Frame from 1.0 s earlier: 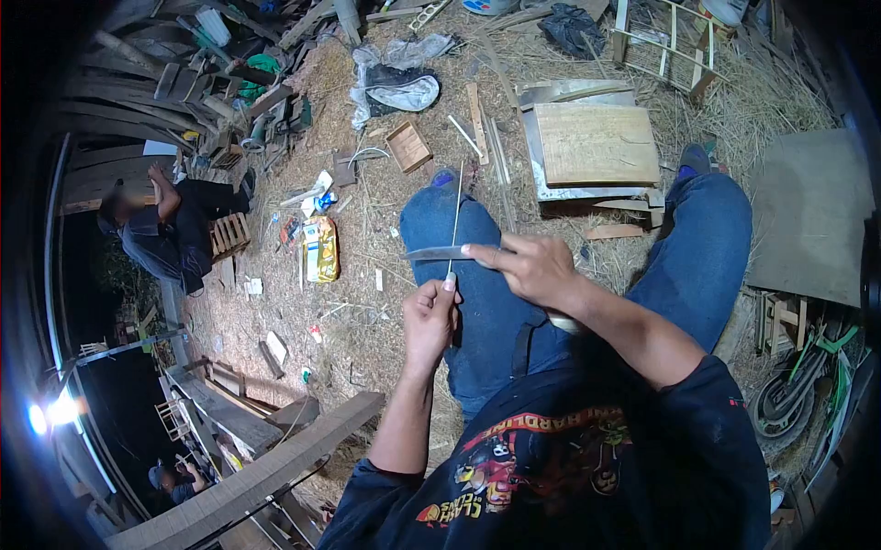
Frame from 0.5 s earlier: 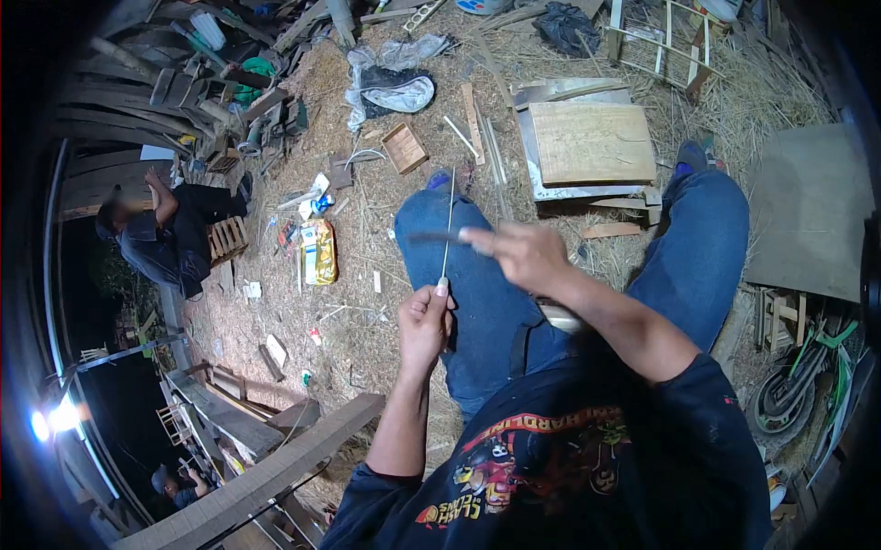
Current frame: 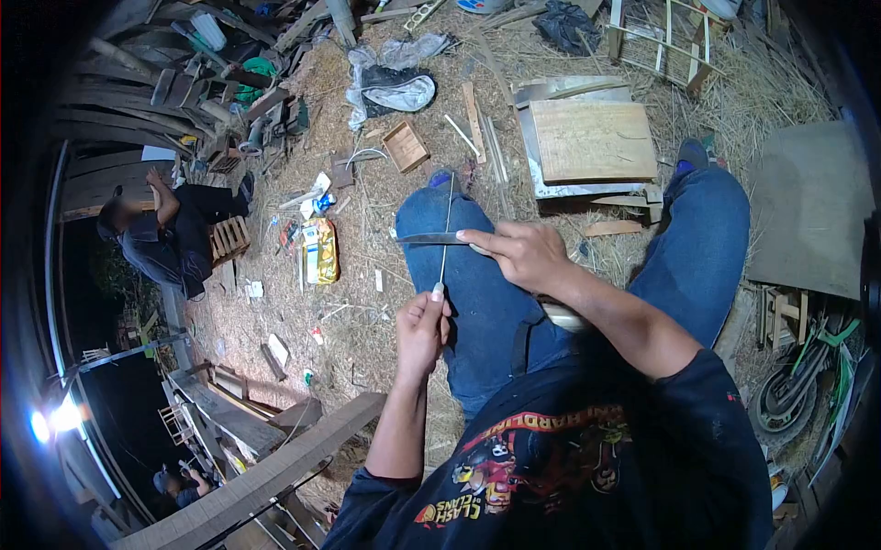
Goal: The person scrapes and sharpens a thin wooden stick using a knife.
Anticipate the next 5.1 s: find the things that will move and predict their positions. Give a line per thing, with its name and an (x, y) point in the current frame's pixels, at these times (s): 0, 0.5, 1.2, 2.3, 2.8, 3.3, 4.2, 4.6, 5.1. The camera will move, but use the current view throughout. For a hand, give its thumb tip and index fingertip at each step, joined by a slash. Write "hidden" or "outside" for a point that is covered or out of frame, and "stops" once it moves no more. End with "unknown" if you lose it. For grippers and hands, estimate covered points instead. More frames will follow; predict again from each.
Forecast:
thin wooden stick: (442, 271) (444, 278) (441, 290) (440, 303) (448, 289) (444, 297) (471, 300) (485, 307) (498, 304)
knife with dark handle: (460, 239) (463, 221) (466, 214) (463, 228) (466, 252) (472, 220) (504, 184) (512, 186) (531, 203)
left hand: (438, 292)/(447, 315) (437, 295)/(446, 319) (430, 306)/(441, 328) (430, 320)/(440, 344) (445, 290)/(459, 308) (440, 293)/(454, 308) (463, 305)/(479, 324) (495, 277)/(499, 259) (503, 261)/(518, 264)
right hand: (489, 249)/(465, 240) (495, 228)/(469, 216) (487, 230)/(465, 222) (484, 241)/(465, 227) (487, 276)/(464, 263) (490, 235)/(473, 217) (490, 215)/(495, 230) (494, 214)/(500, 230) (511, 236)/(515, 249)

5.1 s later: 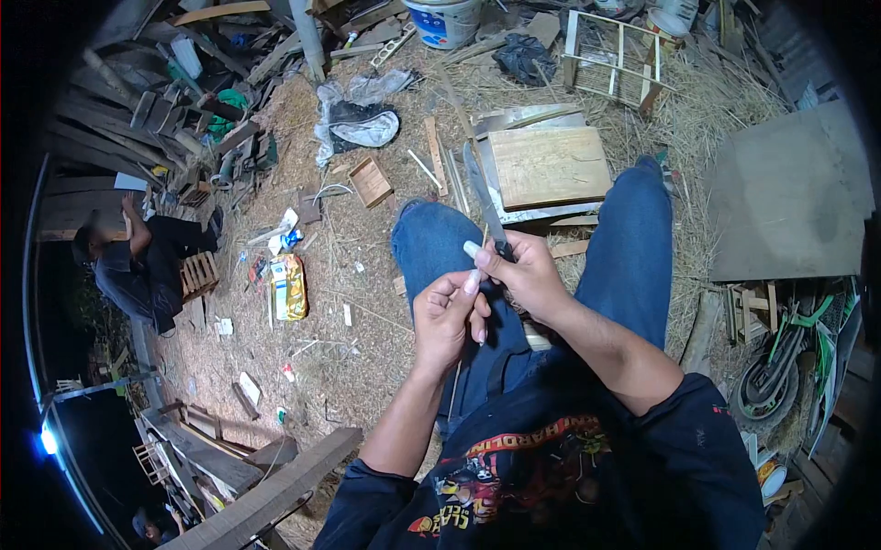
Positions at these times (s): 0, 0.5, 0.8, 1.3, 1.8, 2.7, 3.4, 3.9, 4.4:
thin wooden stick: (467, 316) (465, 319) (463, 305) (454, 306) (457, 311) (454, 317) (442, 313) (439, 316) (436, 317)
knife with dark handle: (491, 220) (504, 210) (488, 264) (471, 268) (466, 277) (465, 277) (464, 257) (453, 270) (455, 261)
left hand: (468, 276)/(483, 278) (463, 280)/(477, 281) (460, 271)/(472, 275) (453, 275)/(462, 278) (458, 284)/(464, 272) (456, 283)/(463, 268) (444, 277)/(450, 257) stops
right hand: (474, 251)/(479, 263) (510, 226)/(506, 223) (504, 276)/(507, 260) (491, 276)/(490, 260) (487, 285)/(480, 271) (484, 283)/(483, 270) (480, 265)/(480, 249) (472, 277)/(469, 264) (472, 263)/(467, 247)

